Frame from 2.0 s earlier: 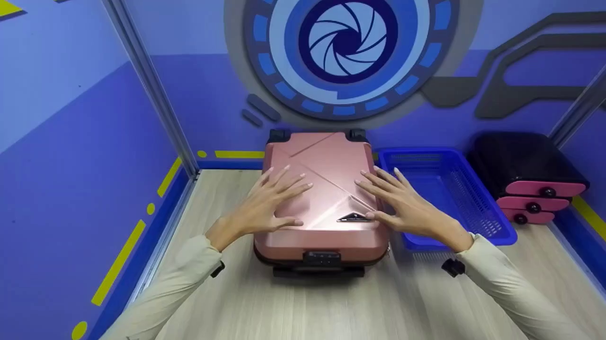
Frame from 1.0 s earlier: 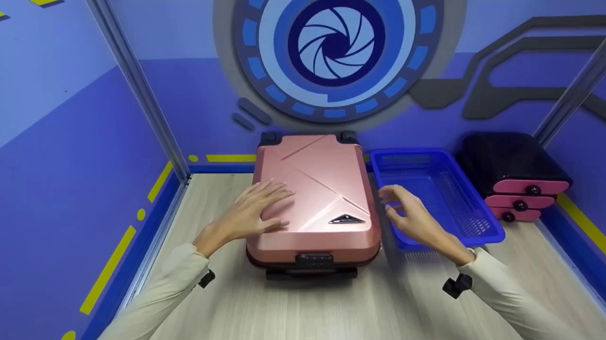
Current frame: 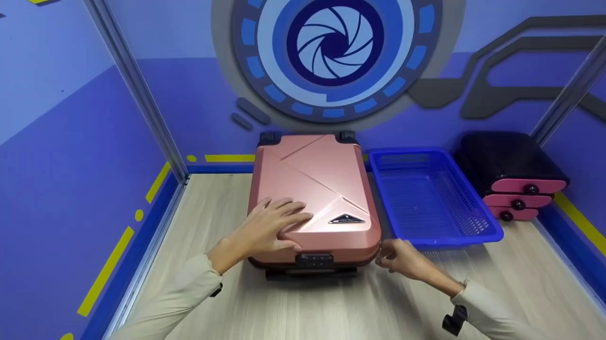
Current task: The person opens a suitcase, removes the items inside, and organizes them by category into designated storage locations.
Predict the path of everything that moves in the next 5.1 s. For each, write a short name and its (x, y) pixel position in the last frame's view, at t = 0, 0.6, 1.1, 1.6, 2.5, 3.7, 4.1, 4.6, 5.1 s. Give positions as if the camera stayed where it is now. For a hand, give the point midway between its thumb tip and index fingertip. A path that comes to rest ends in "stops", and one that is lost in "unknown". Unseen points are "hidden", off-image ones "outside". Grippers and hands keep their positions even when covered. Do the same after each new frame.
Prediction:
pink hard-shell suitcase: (313, 202) (314, 202) (314, 202) (313, 201) (309, 203) (300, 214) (297, 214) (293, 214) (294, 209)
left hand: (310, 235) (312, 234) (314, 233) (306, 224) (262, 203) (243, 183) (244, 168) (237, 179) (233, 194)
right hand: (380, 262) (384, 267) (373, 284) (362, 270) (368, 214) (367, 221) (359, 230) (361, 224) (370, 193)

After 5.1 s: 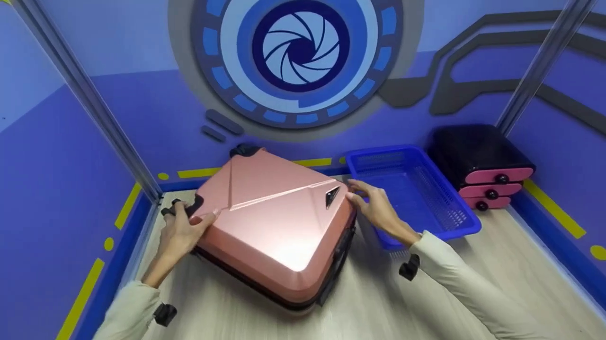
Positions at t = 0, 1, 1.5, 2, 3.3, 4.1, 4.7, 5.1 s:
pink hard-shell suitcase: (275, 221) (276, 210) (277, 210) (277, 211) (265, 212) (262, 213) (266, 212) (269, 210)
left hand: (208, 212) (218, 219) (270, 234) (290, 239) (275, 242) (269, 241) (274, 238) (280, 236)
right hand: (350, 197) (345, 184) (362, 206) (356, 213) (348, 218) (347, 228) (347, 236) (347, 242)

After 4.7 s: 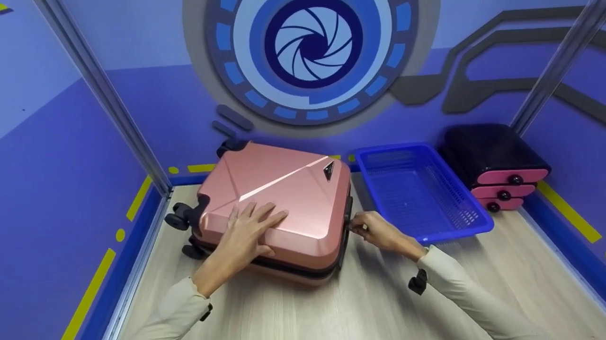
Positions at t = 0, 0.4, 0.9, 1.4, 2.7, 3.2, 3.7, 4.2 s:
pink hard-shell suitcase: (276, 208) (278, 206) (278, 206) (278, 205) (283, 195) stops
left hand: (283, 234) (289, 232) (289, 233) (248, 225) (247, 220) (274, 218) stops
right hand: (355, 234) (355, 240) (355, 251) (355, 206) (356, 186) (361, 225) (366, 229) (363, 242)

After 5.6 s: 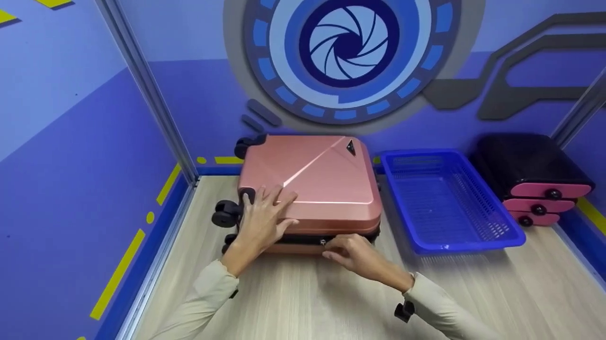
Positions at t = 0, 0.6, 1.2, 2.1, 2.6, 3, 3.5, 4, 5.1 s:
left hand: (300, 210) (267, 209) (278, 209) (285, 209) (285, 209) (287, 210) (289, 210) (285, 215) (289, 248)
right hand: (328, 254) (365, 211) (372, 202) (342, 245) (338, 249) (319, 252) (293, 252) (308, 246) (346, 209)

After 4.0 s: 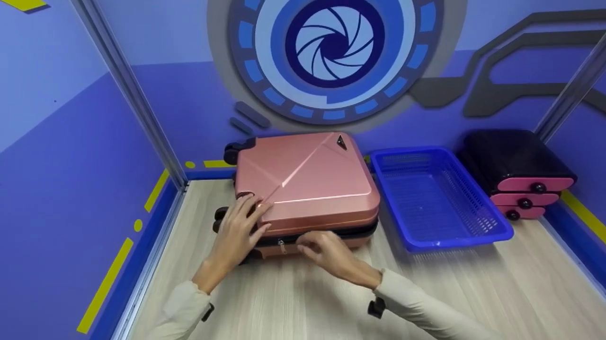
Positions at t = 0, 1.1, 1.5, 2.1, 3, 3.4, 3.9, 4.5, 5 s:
left hand: (276, 218) (281, 251) (280, 253) (250, 255) (247, 250) (255, 265) (276, 280) (253, 271) (236, 245)
right hand: (301, 248) (338, 210) (338, 209) (339, 210) (353, 200) (358, 199) (352, 207) (333, 216) (346, 209)

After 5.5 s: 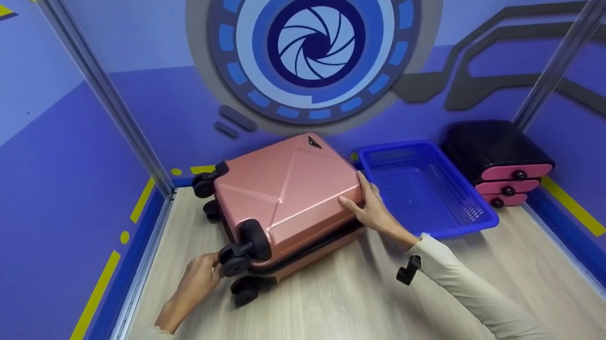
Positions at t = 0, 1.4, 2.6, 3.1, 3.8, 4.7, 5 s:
pink hard-shell suitcase: (287, 203) (297, 202) (298, 200) (296, 201) (299, 199) stops
left hand: (229, 268) (313, 275) (330, 271) (308, 274) (245, 276) (241, 264) (241, 264)
right hand: (354, 187) (343, 184) (327, 229) (328, 228) (336, 223) (357, 209) (357, 209)

